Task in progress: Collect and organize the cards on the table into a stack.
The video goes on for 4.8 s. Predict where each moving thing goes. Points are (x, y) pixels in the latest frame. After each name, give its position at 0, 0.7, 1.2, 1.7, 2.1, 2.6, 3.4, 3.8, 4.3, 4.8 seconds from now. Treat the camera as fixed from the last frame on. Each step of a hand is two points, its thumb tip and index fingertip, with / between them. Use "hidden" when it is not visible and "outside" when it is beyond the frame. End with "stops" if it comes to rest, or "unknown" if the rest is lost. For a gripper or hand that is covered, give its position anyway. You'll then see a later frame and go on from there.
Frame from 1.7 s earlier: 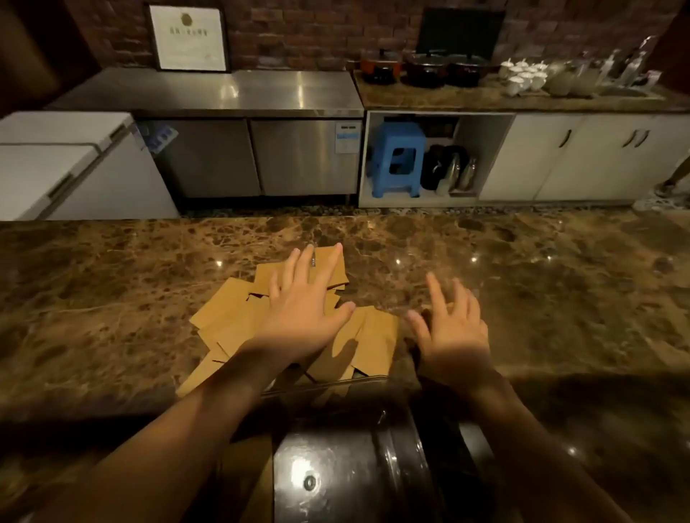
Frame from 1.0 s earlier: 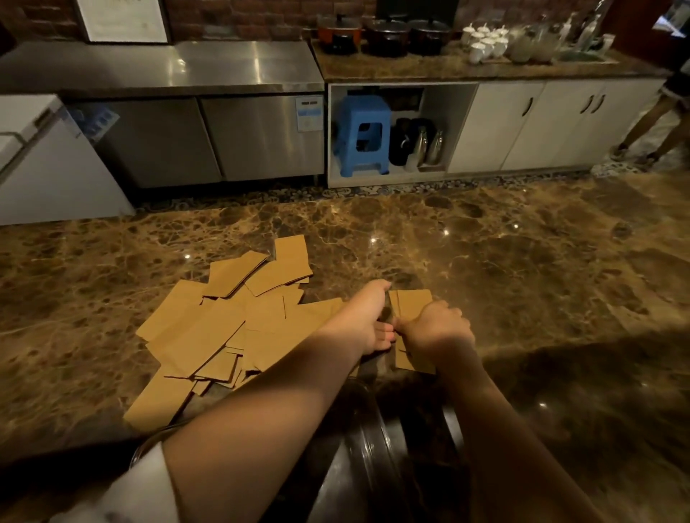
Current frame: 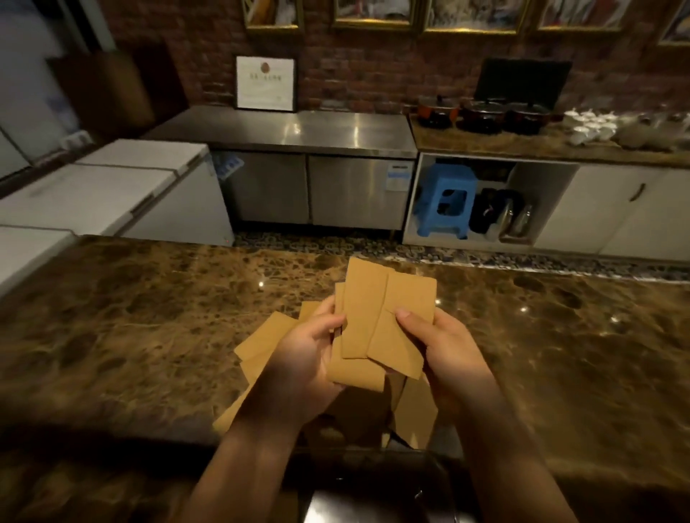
stack of brown cardboard cards: (379, 320) (366, 299) (360, 313) (339, 309) (323, 327) (308, 336) (325, 312) (322, 292) (274, 312) (272, 330)
left hand: (345, 313)/(362, 287) (327, 303)/(325, 266) (375, 320)/(329, 286) (357, 335)/(347, 284) (325, 304)/(347, 301) (308, 303)/(313, 288) (315, 263)/(336, 251) (299, 252)/(320, 233) (260, 276)/(265, 260) (264, 299)/(269, 285)
right hand: (400, 308)/(392, 300) (401, 284)/(405, 272) (362, 300)/(361, 296) (392, 295)/(394, 272) (343, 304)/(357, 281) (357, 410)/(385, 360) (394, 264)/(390, 258) (344, 345)/(318, 307) (353, 313)/(347, 285) (329, 372)/(336, 367)

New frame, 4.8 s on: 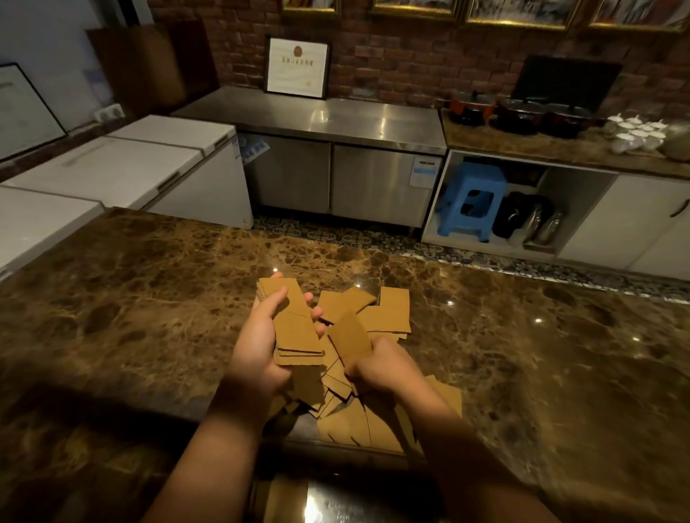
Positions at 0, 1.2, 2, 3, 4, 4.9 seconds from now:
stack of brown cardboard cards: (292, 319) (294, 301) (354, 304) (287, 321) (328, 305) (359, 295)
left hand: (288, 287)/(293, 273) (297, 269)/(287, 246) (328, 251)/(351, 237) (292, 295)/(295, 287) (332, 272)/(325, 251) (375, 290)/(355, 228)
right hand: (345, 367)/(353, 363) (350, 272)/(367, 259) (404, 296)/(403, 275) (421, 284)/(434, 299) (428, 263)/(432, 257) (419, 278)/(409, 263)

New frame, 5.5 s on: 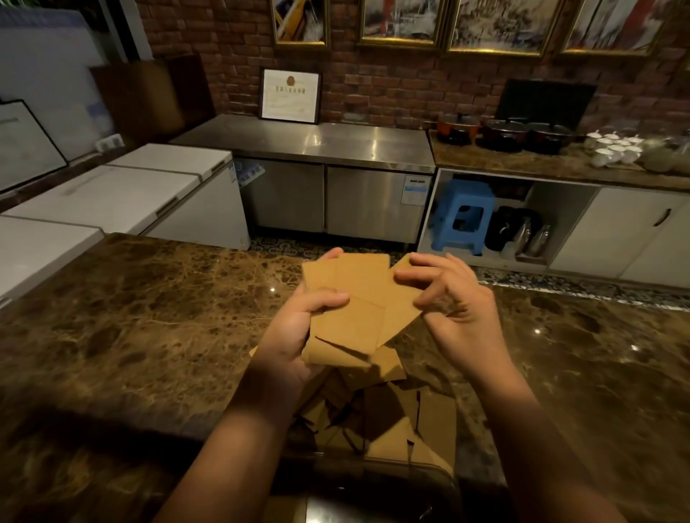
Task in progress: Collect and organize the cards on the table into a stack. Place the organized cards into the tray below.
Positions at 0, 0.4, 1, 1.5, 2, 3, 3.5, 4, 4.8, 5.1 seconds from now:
stack of brown cardboard cards: (345, 310) (340, 311) (335, 347) (323, 337) (323, 333) (360, 328) (344, 317) (368, 328) (381, 320) (485, 347)
left hand: (353, 302)/(348, 255) (341, 272)/(341, 255) (345, 329)/(343, 296) (330, 317)/(323, 288) (330, 305)/(321, 282) (370, 292)/(372, 270) (346, 275)/(353, 260) (364, 278)/(385, 282) (401, 302)/(385, 259) (485, 304)/(475, 310)
right hand: (418, 305)/(414, 303) (395, 302)/(397, 269) (409, 352)/(423, 376) (406, 392)/(423, 373) (371, 438)/(381, 393) (399, 354)/(387, 339) (440, 291)/(426, 274) (391, 332)/(378, 322) (390, 344)/(372, 333) (474, 365)/(502, 343)

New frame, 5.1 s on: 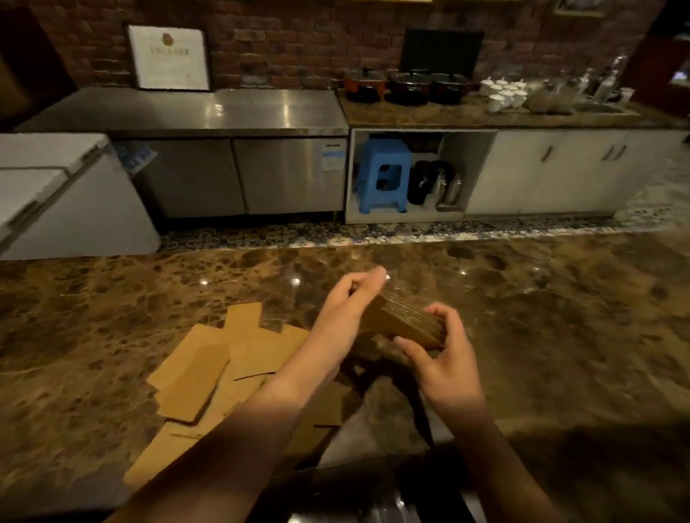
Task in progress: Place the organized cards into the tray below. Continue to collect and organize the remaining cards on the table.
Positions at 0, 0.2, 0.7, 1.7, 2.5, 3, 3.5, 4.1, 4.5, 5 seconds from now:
stack of brown cardboard cards: (401, 318) (437, 346) (436, 365) (447, 335) (336, 452) outside outside outside stops
stack of brown cardboard cards: hidden hidden hidden hidden hidden hidden hidden (251, 367) (243, 351) (243, 346)
left hand: (392, 275)/(388, 279) (414, 298)/(422, 321) (414, 320)/(426, 320) (443, 335)/(412, 273) outside/(306, 476) outside/(103, 511) outside/(155, 508) (259, 381)/(255, 354) (240, 371)/(211, 356) (194, 338)/(189, 321)
right hand: (395, 337)/(417, 310) (432, 354)/(455, 339) (469, 356)/(468, 344) (443, 367)/(461, 335) outside/(314, 449) outside outside (286, 361)/(299, 339) (250, 372)/(271, 321) (299, 323)/(300, 318)

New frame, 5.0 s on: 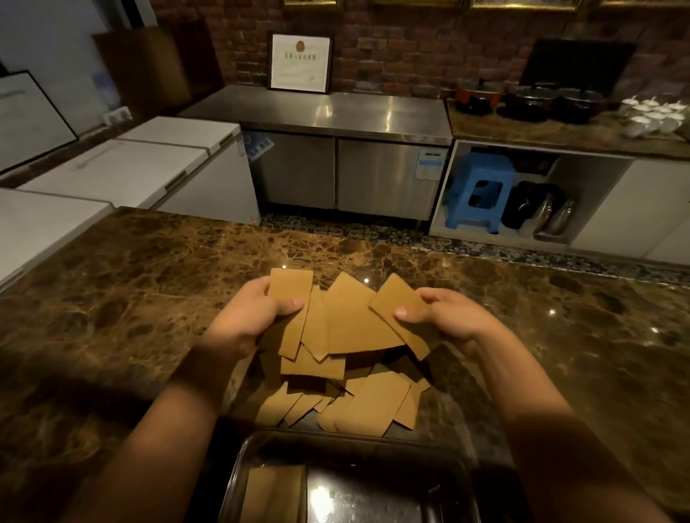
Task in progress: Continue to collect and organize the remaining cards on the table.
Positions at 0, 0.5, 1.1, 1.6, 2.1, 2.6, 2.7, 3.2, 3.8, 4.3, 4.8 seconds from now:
stack of brown cardboard cards: (340, 316) (369, 286) (381, 297) (379, 304) (375, 301) (348, 288) (364, 297) (368, 296) (350, 292) (346, 291) (358, 292)
left hand: (302, 299)/(300, 284) (343, 268)/(343, 253) (361, 271)/(367, 248) (349, 265)/(365, 250) (368, 291)/(353, 240) (353, 282)/(333, 222) (364, 284)/(352, 227) (374, 280)/(360, 235) (348, 259)/(357, 228) (341, 252)/(350, 227) (360, 266)/(346, 240)
right hand: (391, 309)/(392, 305) (418, 283)/(414, 267) (430, 290)/(412, 284) (428, 291)/(417, 282) (439, 287)/(432, 275) (459, 287)/(438, 266) (429, 290)/(412, 271) (427, 287)/(423, 274) (435, 294)/(434, 275) (441, 284)/(431, 272) (436, 283)/(430, 273)

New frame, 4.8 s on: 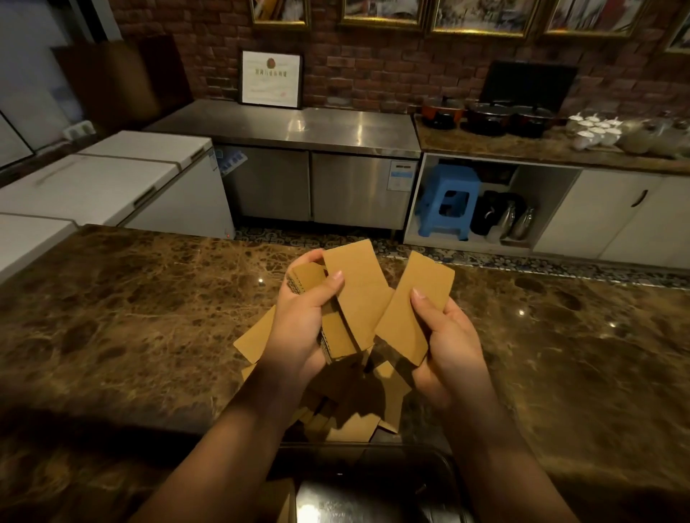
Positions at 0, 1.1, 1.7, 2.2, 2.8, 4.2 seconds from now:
stack of brown cardboard cards: (340, 302) (327, 331) (351, 322) (295, 331) (293, 342) (321, 311)
few brown cardboard cards: hidden hidden hidden (353, 382) (372, 376) (401, 285)
left hand: (341, 276)/(326, 252) (335, 291)/(339, 275) (324, 262)/(356, 261) (280, 298)/(295, 306) (287, 305)/(304, 321) (335, 292)/(322, 251)
right hand: (413, 289)/(407, 280) (406, 284)/(397, 268) (368, 315)/(357, 312) (403, 322)/(397, 301) (382, 361)/(384, 350) (407, 294)/(399, 279)

